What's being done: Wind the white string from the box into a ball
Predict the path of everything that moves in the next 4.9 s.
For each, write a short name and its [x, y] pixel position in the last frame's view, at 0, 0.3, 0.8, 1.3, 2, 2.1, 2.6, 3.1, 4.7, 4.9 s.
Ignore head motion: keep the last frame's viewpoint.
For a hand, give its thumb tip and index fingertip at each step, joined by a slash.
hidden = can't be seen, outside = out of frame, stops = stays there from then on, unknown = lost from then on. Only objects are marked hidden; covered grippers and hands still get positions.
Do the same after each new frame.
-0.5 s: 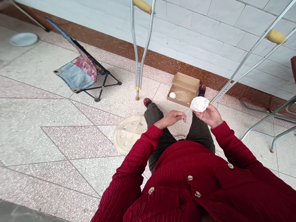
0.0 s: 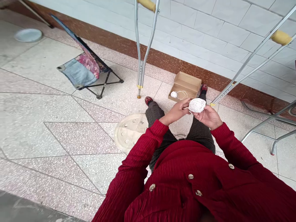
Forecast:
large white ball of string: [197, 105] [200, 103] [198, 105] [204, 92] [196, 109] [202, 102] [191, 101] [199, 101] hidden [189, 110]
left hand: [191, 110]/[193, 98] [193, 112]/[195, 102] [187, 109]/[185, 116] [185, 119]/[181, 126] [186, 106]/[185, 112] [187, 106]/[186, 112] [185, 109]/[183, 115] [187, 107]/[187, 111] [191, 116]/[189, 123] [186, 112]/[185, 117]
right hand: [200, 107]/[196, 102] [203, 104]/[197, 101] [203, 105]/[197, 101] [206, 93]/[206, 89] [200, 112]/[194, 103] [205, 106]/[199, 95] [192, 105]/[190, 96] [204, 107]/[196, 91] unknown

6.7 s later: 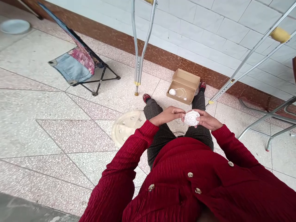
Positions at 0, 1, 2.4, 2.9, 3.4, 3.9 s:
large white ball of string: [191, 118] [195, 122] [197, 105] [196, 98] [193, 110] [201, 88]
left hand: [187, 116]/[187, 119] [173, 107]/[174, 109] [190, 103]/[191, 95] [191, 118]/[188, 124] [185, 108]/[184, 113] [187, 117]/[188, 117]
right hand: [196, 119]/[189, 112] [203, 124]/[191, 115] [201, 110]/[197, 99] [193, 103]/[196, 96] [199, 111]/[191, 105] [207, 88]/[201, 83]

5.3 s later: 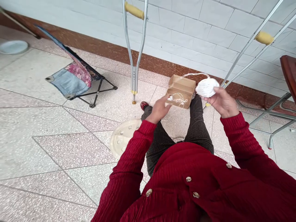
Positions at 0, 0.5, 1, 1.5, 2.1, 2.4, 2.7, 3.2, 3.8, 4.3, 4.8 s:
large white ball of string: [207, 88] [190, 100] [196, 92] [184, 120] [187, 106] [186, 121] [191, 112] [203, 97] [195, 100] [198, 97] [193, 97]
left hand: [172, 104]/[171, 94] [189, 102]/[189, 97] [188, 121]/[184, 129] [182, 111]/[180, 116] [186, 120]/[183, 127] [180, 113]/[179, 117] [181, 115]/[183, 117] [177, 121]/[178, 122] [186, 109]/[186, 102] [183, 116]/[182, 123] [186, 132]/[181, 140]
right hand: [213, 87]/[208, 81] [195, 100]/[191, 94] [197, 93]/[196, 91] [189, 121]/[184, 115] [185, 111]/[186, 104] [190, 121]/[182, 115] [198, 113]/[187, 104] [208, 98]/[200, 94] [201, 101]/[194, 96] [202, 99]/[198, 93] [194, 97]/[194, 93]

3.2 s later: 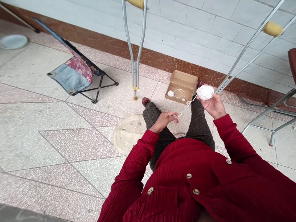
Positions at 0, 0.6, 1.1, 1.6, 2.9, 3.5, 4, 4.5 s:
large white ball of string: [205, 93] [197, 96] [200, 93] [195, 92] [195, 83] [196, 83] [186, 114] [194, 109]
left hand: [179, 117]/[179, 118] [188, 105]/[187, 98] [184, 112]/[183, 119] [187, 128]/[182, 135] [190, 91]/[192, 90] [183, 117]/[182, 122] [180, 105]/[182, 107] [186, 108]/[186, 115]
right hand: [210, 93]/[203, 89] [203, 96]/[196, 91] [205, 94]/[200, 88] [196, 92]/[196, 88] [200, 84]/[196, 77] [197, 86]/[197, 79] [190, 116]/[185, 109] [201, 108]/[191, 102]

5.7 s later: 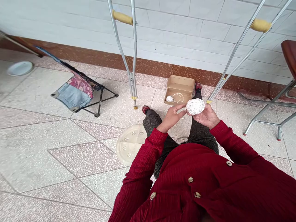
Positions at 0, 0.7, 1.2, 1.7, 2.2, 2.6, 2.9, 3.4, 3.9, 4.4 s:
large white ball of string: [195, 106] [194, 107] [195, 108] [200, 100] [207, 95] [190, 102] [191, 102] [185, 104] [184, 119] [186, 116]
left hand: [188, 110]/[190, 105] [182, 111]/[182, 118] [187, 109]/[188, 111] [181, 116]/[179, 123] [164, 112]/[165, 115] [187, 107]/[187, 101] [183, 110]/[183, 117] [183, 122]/[181, 127] [178, 108]/[180, 110] [185, 130]/[184, 137]
right hand: [201, 105]/[191, 102] [200, 106]/[192, 103] [200, 107]/[192, 103] [205, 99]/[199, 94] [213, 93]/[204, 88] [198, 102]/[192, 97] [197, 101]/[192, 96] [185, 106]/[185, 99] [189, 120]/[181, 113] [190, 118]/[188, 112]

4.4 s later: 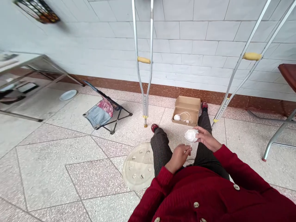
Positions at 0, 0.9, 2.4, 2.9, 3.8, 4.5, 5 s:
large white ball of string: [191, 135] [194, 151] [190, 130] [196, 142] [198, 137] [206, 111] [223, 106]
left hand: [191, 149]/[190, 157] [189, 163]/[190, 170] [188, 140]/[189, 142] [191, 137]/[191, 140] [189, 137]/[192, 138] [185, 137]/[186, 136] [169, 124]/[169, 123]
right hand: [195, 137]/[193, 131] [200, 153]/[194, 144] [190, 135]/[188, 125] [197, 146]/[192, 137] [203, 139]/[195, 130] [209, 112]/[209, 107] [226, 106]/[222, 102]

